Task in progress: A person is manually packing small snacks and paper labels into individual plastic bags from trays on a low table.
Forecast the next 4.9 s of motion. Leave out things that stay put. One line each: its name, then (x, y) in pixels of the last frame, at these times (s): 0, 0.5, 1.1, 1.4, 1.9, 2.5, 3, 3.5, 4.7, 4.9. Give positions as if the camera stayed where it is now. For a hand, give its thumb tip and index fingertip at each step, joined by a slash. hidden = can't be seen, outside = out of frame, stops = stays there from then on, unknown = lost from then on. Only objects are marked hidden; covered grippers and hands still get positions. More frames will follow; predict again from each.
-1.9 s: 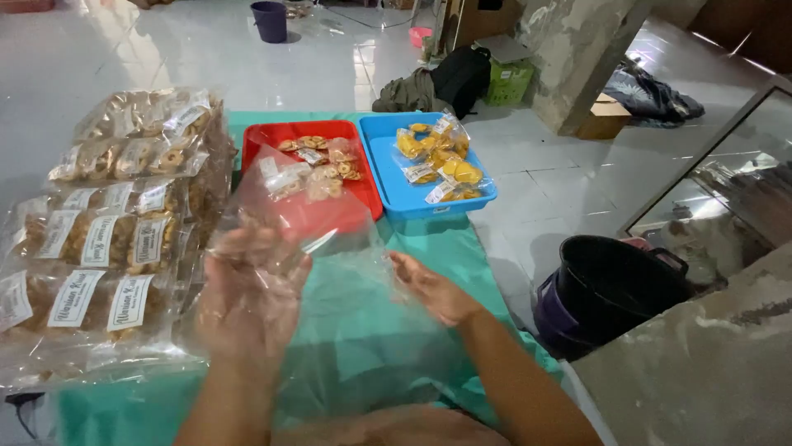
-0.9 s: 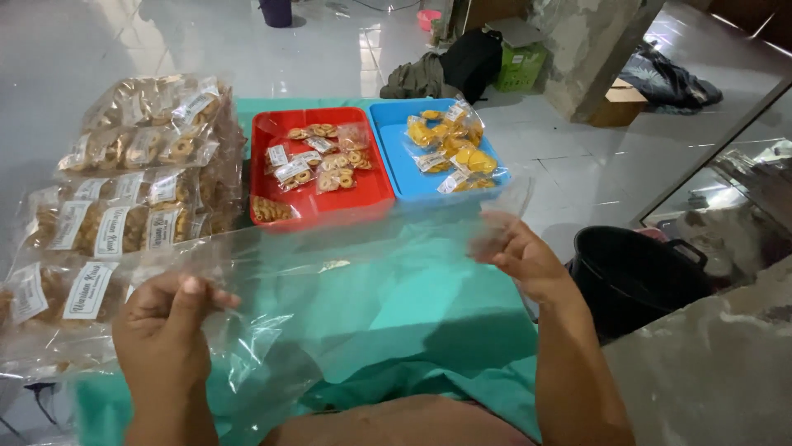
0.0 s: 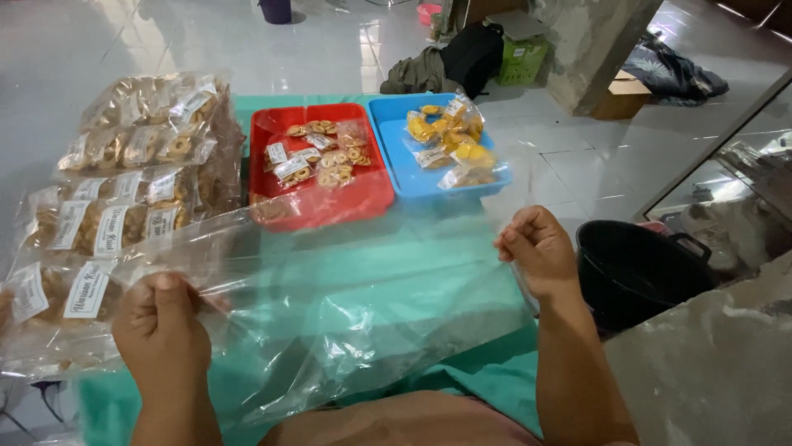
large clear plastic bag: (346, 282) (345, 286) (349, 284) (361, 288) (375, 291) (401, 304) (402, 275) (391, 299) (384, 281) (381, 276)
left hand: (164, 279)/(187, 288) (168, 277)/(187, 287) (183, 288)/(194, 294) (220, 287)/(215, 285) (223, 292)/(217, 292) (224, 309)/(247, 298) (259, 288)/(263, 277) (271, 339)/(293, 322) (334, 290)/(321, 258) (333, 284)/(322, 253)
right hand: (506, 233)/(516, 229) (511, 228)/(515, 213) (539, 237)/(504, 215) (556, 256)/(532, 250) (551, 297)/(514, 260) (512, 386)/(470, 306) (462, 280)/(449, 233) (442, 272)/(426, 266) (457, 218)/(454, 209) (417, 203)/(410, 189)

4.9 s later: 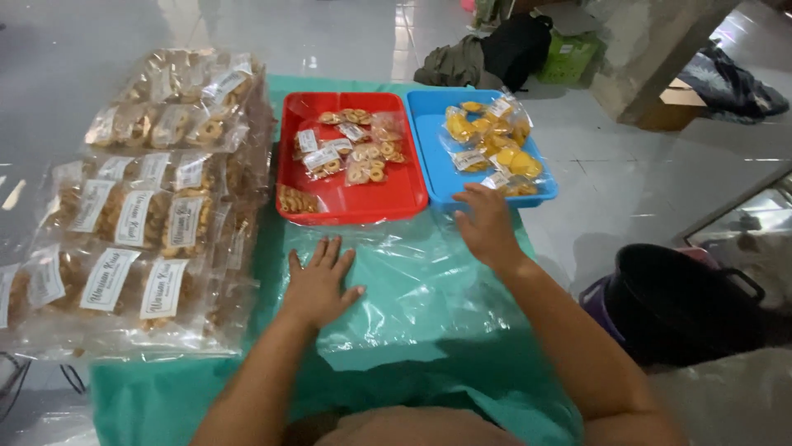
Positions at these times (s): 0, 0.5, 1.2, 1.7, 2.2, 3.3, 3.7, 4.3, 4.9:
packets of small brown snacks: (298, 199) (298, 199) (298, 199) (298, 199) (298, 199) (296, 210) (345, 198) (406, 155) (471, 171)
right hand: (457, 214)/(451, 198) (372, 136)/(381, 113) (355, 155)/(352, 134) (353, 128)/(356, 116) (349, 170)/(336, 158) (304, 214)/(276, 195) (340, 177)/(339, 173) (435, 144)/(444, 151) (488, 172)/(508, 150)

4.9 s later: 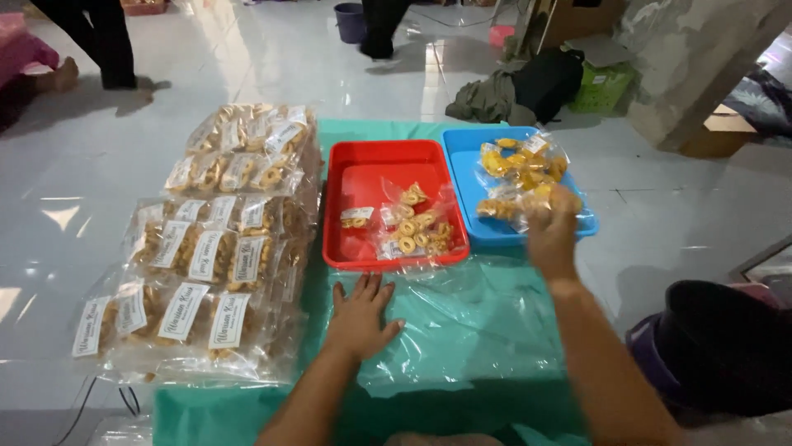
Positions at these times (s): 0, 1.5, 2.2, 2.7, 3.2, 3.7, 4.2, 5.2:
large clear plastic bag: (445, 328) (445, 328) (445, 328) (445, 328) (444, 326) (421, 354) stops
left hand: (402, 321)/(392, 285) (400, 337)/(384, 294) (399, 335)/(384, 294) (400, 337)/(385, 296) (387, 328)/(378, 290) (389, 344)/(375, 309) (387, 335)/(373, 302) (377, 334)/(368, 300)
right hand: (529, 209)/(549, 187) (472, 256)/(469, 217) (505, 144)/(502, 124) (415, 364)/(406, 322) (544, 335)/(555, 302) (454, 354)/(449, 316) (474, 347)/(469, 313) (457, 254)/(452, 245)

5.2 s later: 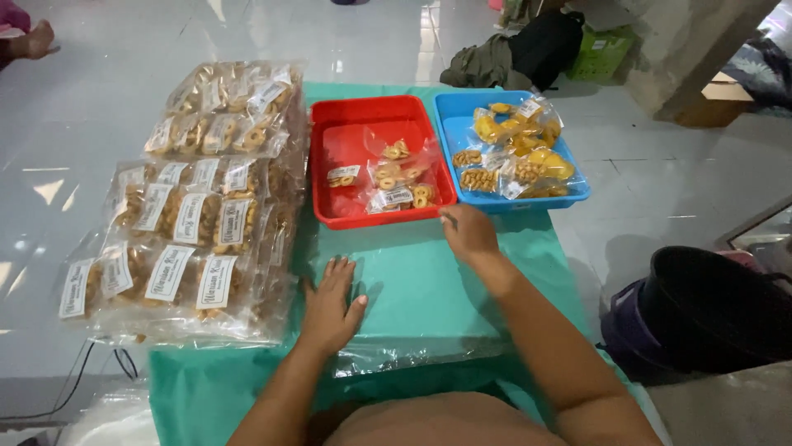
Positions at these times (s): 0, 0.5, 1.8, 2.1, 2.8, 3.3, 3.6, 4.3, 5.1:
labelled packet of ring snacks: (415, 172) (415, 172) (412, 165) (382, 175) (436, 339) (410, 337) (410, 337) (415, 301) (579, 252)
left hand: (364, 295)/(355, 264) (370, 299)/(357, 265) (382, 320)/(360, 294) (376, 297)/(349, 243) (425, 350)/(428, 325) (409, 341)/(408, 317) (404, 339)/(364, 279) (405, 320)/(394, 297) (482, 332)/(481, 297)
right hand: (444, 219)/(439, 211) (499, 191)/(512, 175) (402, 179)/(397, 176) (393, 183)/(395, 168) (445, 300)/(440, 296) (424, 332)/(414, 299) (438, 330)/(422, 306) (434, 315)/(429, 290) (590, 272)/(588, 249)

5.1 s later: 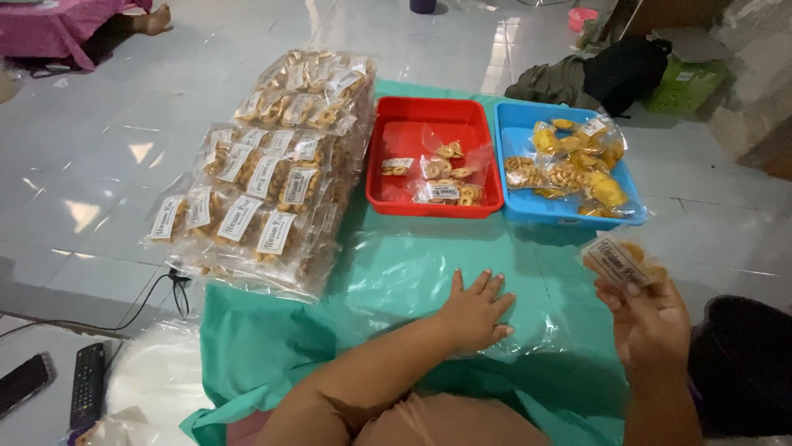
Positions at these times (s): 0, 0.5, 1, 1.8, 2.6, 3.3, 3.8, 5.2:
large clear plastic bag: (439, 287) (443, 278) (442, 289) (439, 304) (440, 295) (444, 296) (444, 293) (460, 294)
labelled packet of ring snacks: (621, 263) (565, 278) (529, 285) (531, 280) (549, 277) (523, 305) (547, 298) (525, 304)
left hand: (508, 328)/(512, 297) (498, 323)/(508, 293) (494, 300)/(492, 290) (493, 299)/(489, 295) (487, 301)/(487, 300) (475, 295)/(482, 303) (479, 287)/(480, 313) (509, 308)/(502, 325)
right hand: (631, 287)/(632, 264) (581, 289)/(565, 270) (548, 303)/(532, 281) (544, 301)/(539, 288) (558, 299)/(547, 272) (547, 323)/(546, 315) (546, 317)/(556, 307) (528, 326)/(527, 299)

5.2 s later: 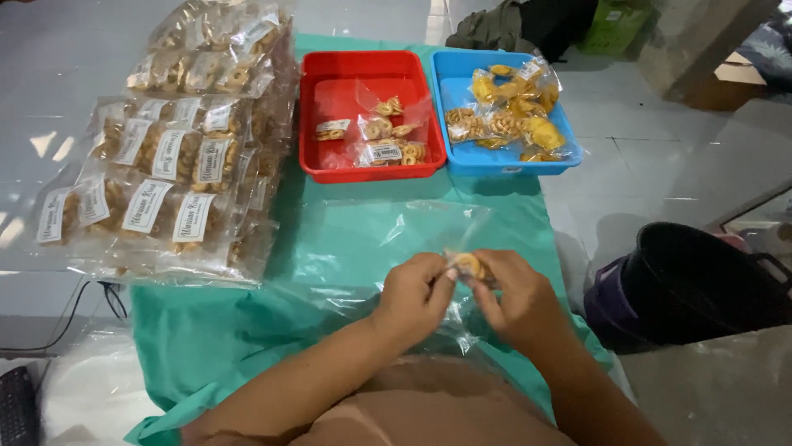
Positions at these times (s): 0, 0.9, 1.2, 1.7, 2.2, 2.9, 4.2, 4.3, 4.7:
large clear plastic bag: (390, 266) (413, 276) (447, 283) (439, 272) (435, 272) (423, 277) (416, 276) (412, 262) (400, 250)
labelled packet of ring snacks: (465, 265) (401, 252) (441, 247) (379, 229) (369, 228) (357, 230) (314, 201) stops
left hand: (450, 271)/(445, 289) (548, 322)/(536, 321) (391, 277)/(388, 247) (368, 280)/(352, 251) (364, 280)/(351, 247) (367, 303)/(342, 272) (350, 269)/(336, 235) (344, 261)/(327, 231) (359, 275)/(348, 233)
right hand: (472, 286)/(469, 260) (419, 267)/(415, 236) (477, 233)/(467, 231) (429, 262)/(414, 247) (400, 265)/(381, 245) (396, 278)/(377, 249) (428, 272)/(411, 248) (452, 268)/(435, 246) (498, 183)/(490, 172)

